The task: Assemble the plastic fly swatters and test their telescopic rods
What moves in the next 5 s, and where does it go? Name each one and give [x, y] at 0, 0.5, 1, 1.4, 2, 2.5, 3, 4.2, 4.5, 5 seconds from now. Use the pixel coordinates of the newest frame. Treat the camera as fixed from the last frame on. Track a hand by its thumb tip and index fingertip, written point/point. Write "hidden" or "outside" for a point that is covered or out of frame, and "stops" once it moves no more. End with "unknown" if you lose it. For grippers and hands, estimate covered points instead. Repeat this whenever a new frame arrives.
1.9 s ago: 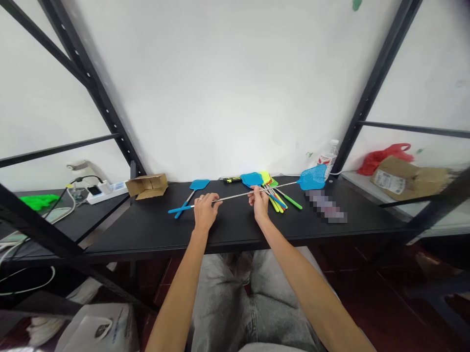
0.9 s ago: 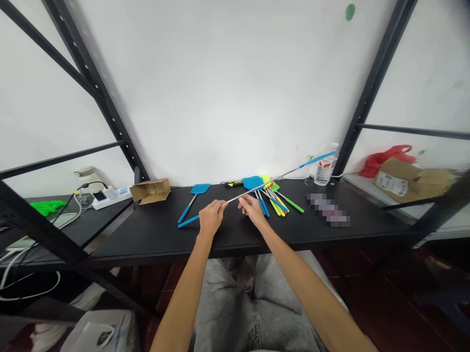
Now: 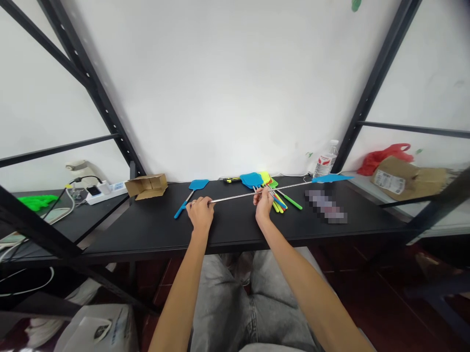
blue telescopic fly swatter: [261, 192] [258, 193] [254, 189] [254, 191] [258, 193] [253, 193] [249, 195] [242, 196] stops
left hand: [214, 200]/[212, 203] [222, 203]/[216, 207] [229, 206]/[225, 210] [228, 206]/[227, 205] [232, 206]/[225, 211] [230, 206]/[224, 210] [232, 205]/[226, 209] [229, 204]/[227, 207] stops
right hand: [267, 185]/[257, 192] [266, 185]/[259, 193] [240, 194]/[233, 200] [232, 199]/[223, 203] [260, 186]/[249, 190] [247, 191]/[238, 199] [244, 192]/[235, 193] [244, 194]/[239, 196] [252, 188]/[247, 194] [251, 189]/[254, 201]

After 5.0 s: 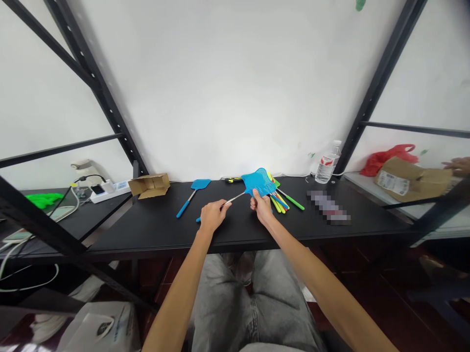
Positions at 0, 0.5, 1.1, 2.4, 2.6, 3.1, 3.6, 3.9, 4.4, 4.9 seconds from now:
blue telescopic fly swatter: [241, 195] [240, 196] [238, 191] [228, 189] [240, 183] [260, 187] [262, 183] stops
blue telescopic fly swatter: [192, 196] [192, 196] [192, 196] [192, 196] [192, 196] [192, 196] [192, 196] [194, 194] [200, 199] [234, 199]
left hand: [230, 203]/[227, 205] [231, 203]/[229, 204] [224, 200]/[223, 204] [231, 201]/[231, 201] [227, 199]/[228, 201] [227, 202]/[229, 203] [220, 199]/[222, 200] [196, 203]/[192, 196] [198, 205]/[196, 206] [213, 205]/[216, 202]
right hand: [253, 189]/[256, 201] [248, 192]/[247, 201] [251, 190]/[246, 194] [235, 207]/[233, 207] [247, 196]/[247, 195] [258, 195]/[260, 188] [257, 198]/[255, 189] [255, 199]/[252, 190] [254, 200]/[248, 194] [242, 201]/[238, 200]

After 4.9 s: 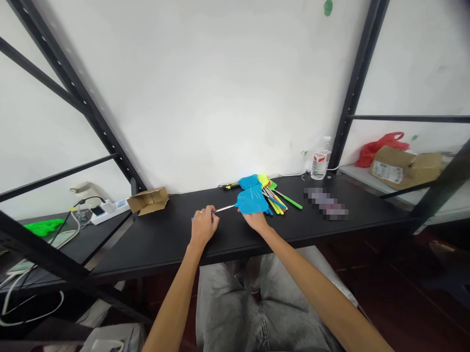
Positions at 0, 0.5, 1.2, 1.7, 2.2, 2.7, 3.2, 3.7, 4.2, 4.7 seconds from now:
blue telescopic fly swatter: [231, 206] [242, 204] [237, 207] [228, 206] [233, 205] stops
left hand: [212, 214]/[215, 211] [238, 210]/[236, 205] [236, 210]/[236, 208] [229, 208]/[228, 207] [232, 208]/[232, 205] stops
right hand: [240, 207]/[237, 206] [243, 201]/[239, 205] [240, 205]/[238, 206] [259, 191]/[258, 196] [247, 200]/[246, 196] [242, 198]/[243, 198] [242, 197]/[244, 197] [244, 195]/[246, 192] [244, 196]/[246, 189] [244, 195]/[247, 187]

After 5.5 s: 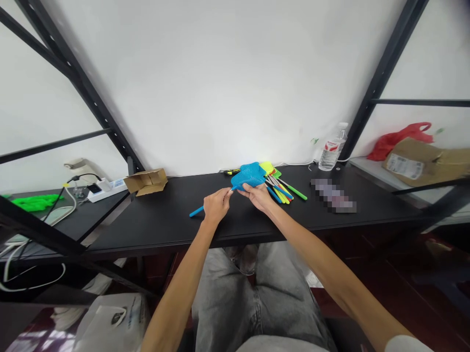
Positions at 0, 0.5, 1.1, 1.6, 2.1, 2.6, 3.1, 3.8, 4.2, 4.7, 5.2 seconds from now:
blue telescopic fly swatter: [231, 190] [232, 188] [235, 188] [234, 188] [238, 186] [241, 186] [241, 186] [248, 184] [250, 182] stops
left hand: [231, 192]/[232, 190] [232, 191]/[233, 186] [234, 192]/[235, 187] [234, 190]/[235, 187] [239, 188]/[240, 185] [240, 189]/[240, 189] [238, 191]/[237, 193] [234, 193]/[234, 190] [235, 193]/[234, 192] [231, 193]/[231, 192] [218, 195]/[218, 194]
right hand: [244, 185]/[245, 178] [246, 180]/[249, 174] [249, 178]/[250, 173] [246, 181]/[246, 178] [240, 185]/[241, 182] [241, 184]/[244, 185] [246, 180]/[247, 181] [238, 185]/[235, 188] [240, 183]/[236, 190] [252, 174]/[248, 182] [265, 170]/[259, 177]

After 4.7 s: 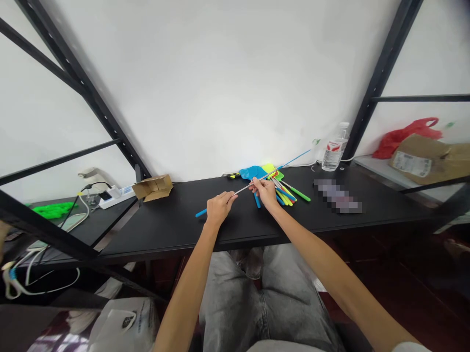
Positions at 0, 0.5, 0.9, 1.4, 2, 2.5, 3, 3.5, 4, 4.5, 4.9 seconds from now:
blue telescopic fly swatter: [253, 184] [255, 184] [260, 182] [261, 182] [263, 180] [265, 180] stops
left hand: [235, 197]/[234, 195] [222, 199]/[221, 197] [228, 201]/[228, 199] [231, 200]/[230, 198] [228, 200]/[227, 198] [224, 200]/[223, 198] [219, 200]/[218, 198] [205, 198]/[203, 198] [209, 196]/[208, 195] [202, 199]/[204, 196] [202, 199]/[202, 197]
right hand: [254, 177]/[250, 185] [267, 172]/[261, 180] [249, 187]/[246, 192] [246, 187]/[243, 192] [260, 177]/[256, 186] [267, 174]/[263, 181] [271, 172]/[266, 180] [273, 172]/[269, 177] [270, 174]/[267, 178] [264, 176]/[260, 181] [266, 175]/[261, 181]

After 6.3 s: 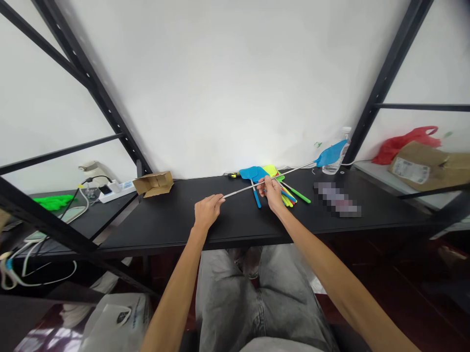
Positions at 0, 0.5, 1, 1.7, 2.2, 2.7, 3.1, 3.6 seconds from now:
blue telescopic fly swatter: [267, 180] [263, 181] [263, 182] [260, 184] [259, 184] [257, 184] [258, 185] [252, 188]
left hand: [223, 199]/[223, 196] [232, 199]/[231, 196] stops
right hand: [267, 175]/[259, 183] [249, 186]/[242, 191] [252, 185]/[244, 186] [253, 185]/[248, 189] [245, 191]/[241, 189] [269, 174]/[265, 178] [267, 176]/[263, 180] [253, 186]/[250, 188]

